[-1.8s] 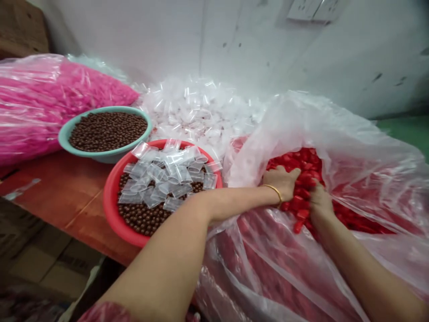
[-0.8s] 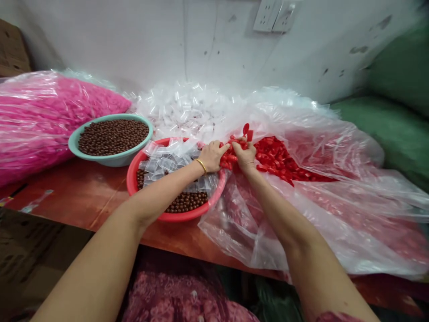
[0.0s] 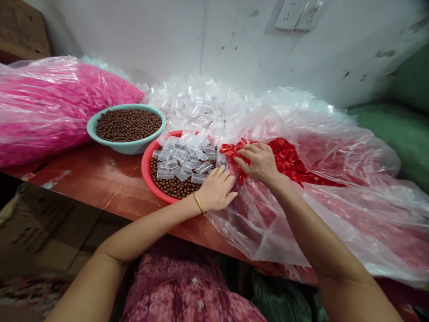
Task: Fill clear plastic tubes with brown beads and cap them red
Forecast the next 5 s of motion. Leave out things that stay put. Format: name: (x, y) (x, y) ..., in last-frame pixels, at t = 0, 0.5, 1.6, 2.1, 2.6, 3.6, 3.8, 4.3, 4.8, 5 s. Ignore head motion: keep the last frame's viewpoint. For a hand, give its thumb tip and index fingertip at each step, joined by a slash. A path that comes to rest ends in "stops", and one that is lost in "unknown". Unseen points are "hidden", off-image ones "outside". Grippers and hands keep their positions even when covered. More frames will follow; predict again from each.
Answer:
clear plastic tube: hidden (202, 169) hidden (200, 169) (200, 172) (189, 175) (190, 174) (191, 178) (187, 175) (189, 179)
red cap: hidden hidden hidden (224, 148) (236, 142) (203, 170) (202, 170) (209, 162) (205, 171) (207, 182)
left hand: (236, 192)/(233, 178) (199, 183)/(200, 180) (192, 179)/(196, 180) (201, 179)/(202, 166) (205, 182)/(205, 172) (195, 184)/(195, 175) (195, 184)/(194, 177) (199, 185)/(197, 175) (198, 182)/(193, 174) (200, 185)/(195, 178)
right hand: (238, 156)/(239, 151) (224, 165)/(224, 162) (230, 153)/(227, 147) (227, 150)/(227, 148) (227, 144)/(233, 140) (191, 177)/(188, 172) (190, 179)/(197, 175) (216, 136)/(210, 150) (199, 169)/(201, 171) (199, 179)/(201, 183)

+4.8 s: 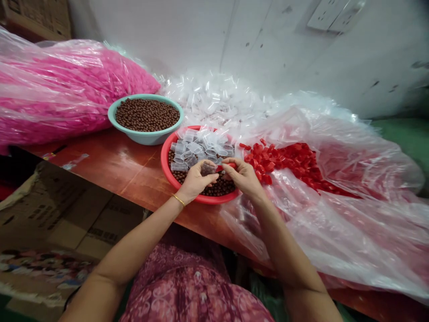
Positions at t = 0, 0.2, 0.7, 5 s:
red cap: (228, 167) (230, 178) (215, 166) hidden
left hand: (220, 177)/(215, 169) (222, 180)/(218, 173) (220, 182)/(219, 173) (151, 212)/(152, 212)
right hand: (223, 164)/(223, 167) (223, 174)/(222, 179) (223, 172)/(211, 161) (264, 178)/(264, 181)

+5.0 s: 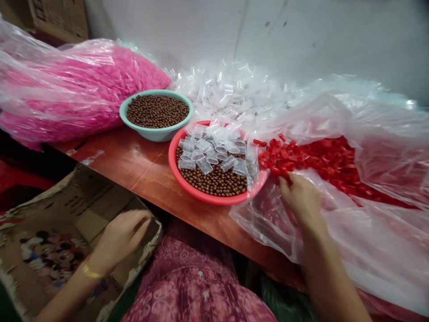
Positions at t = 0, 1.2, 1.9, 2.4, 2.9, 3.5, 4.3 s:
clear plastic tube: (204, 165) (207, 167) (221, 161) (234, 156) (228, 160) (221, 166) (219, 168)
red cap: (284, 174) (233, 144) (283, 158) (291, 143) (237, 154) (226, 156) (231, 157)
left hand: (156, 210)/(158, 209) (204, 180)/(206, 170) (233, 169)/(230, 171) (242, 161)/(238, 156) (239, 168)/(235, 164) (226, 174)/(223, 169) (227, 176)/(224, 169)
right hand: (281, 178)/(281, 181) (233, 150)/(230, 155) (279, 155)/(271, 158) (274, 149)/(274, 149) (242, 157)/(238, 152) (232, 161)/(224, 157) (229, 165)/(230, 165)

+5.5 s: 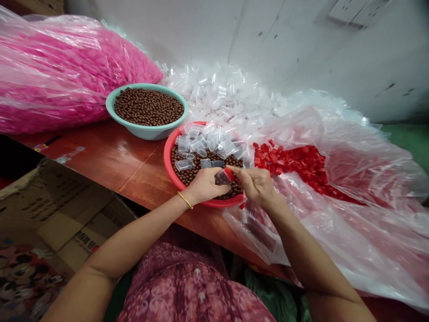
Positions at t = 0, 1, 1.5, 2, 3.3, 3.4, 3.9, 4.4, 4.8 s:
clear plastic tube: (222, 178) (155, 173) (130, 177) stops
red cap: (229, 174) (159, 164) (148, 173) (139, 180) stops
clear plastic tube: hidden (186, 164) (186, 164) hidden (228, 160) (227, 158) (230, 159) (220, 162) (218, 165)
red cap: hidden hidden hidden hidden hidden hidden (250, 157) (239, 156) (232, 153)
left hand: (229, 188)/(224, 187) (168, 171)/(163, 167) (178, 162)/(173, 153) (200, 176)/(197, 178) (234, 169)/(229, 159) (236, 168)/(232, 156) (239, 168)/(234, 163) (228, 170)/(224, 163) (226, 174)/(224, 168)
right hand: (235, 170)/(222, 172) (267, 182)/(262, 183) (246, 195)/(248, 193) (251, 191)/(251, 192) (271, 171)/(271, 164) (258, 159)/(256, 150) (236, 165)/(234, 160) (235, 143)/(229, 146) (234, 152)/(225, 149)

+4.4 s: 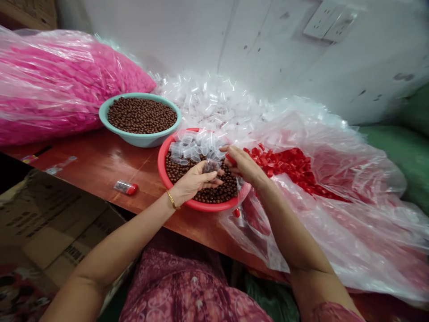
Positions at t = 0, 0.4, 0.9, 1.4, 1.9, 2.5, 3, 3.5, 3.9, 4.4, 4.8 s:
clear plastic tube: (212, 167) (211, 171) (212, 174) (211, 177) (211, 179) (215, 185) (216, 190) (155, 191) (110, 191) stops
red cap: (229, 161) (223, 159) (218, 165) (217, 171) (218, 174) (225, 184) (226, 190) (160, 197) (112, 201) stops
clear plastic tube: hidden hidden hidden hidden hidden hidden hidden (207, 171) (206, 170) (213, 170) (219, 170)
red cap: hidden hidden hidden hidden hidden hidden hidden hidden hidden (264, 193) (273, 176)
left hand: (220, 175)/(216, 168) (219, 179)/(216, 173) (220, 181)/(216, 177) (221, 180)/(215, 181) (225, 183)/(215, 182) (224, 196)/(216, 193) (225, 197)/(219, 195) (134, 173)/(124, 164) (209, 179)/(203, 170) (213, 180)/(211, 181) (229, 171)/(229, 169)
right hand: (225, 149)/(221, 151) (225, 157)/(217, 155) (221, 171)/(213, 163) (224, 181)/(213, 163) (224, 186)/(215, 166) (233, 149)/(208, 151) (232, 151)/(203, 147) (241, 204)/(244, 205) (240, 203)/(242, 202) (258, 194)/(257, 191) (266, 177)/(268, 177)

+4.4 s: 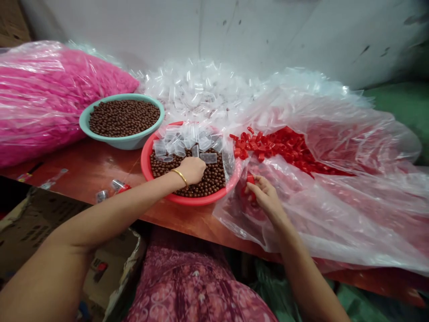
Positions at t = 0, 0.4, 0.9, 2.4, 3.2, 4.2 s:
clear plastic tube: (201, 163) (207, 162) (204, 160) (200, 178) (175, 177) (85, 192)
red cap: (251, 180) (260, 160) (257, 153) (204, 170) (183, 171) (90, 183)
left hand: (200, 173)/(200, 174) (215, 162)/(215, 160) (208, 164)/(206, 163) (210, 185)/(202, 182) (182, 181)/(176, 180) (187, 170)/(182, 171)
right hand: (247, 182)/(248, 178) (254, 163)/(258, 162) (255, 145)/(259, 149) (204, 172)/(200, 168) (226, 143)/(209, 147) (270, 161)/(275, 161)

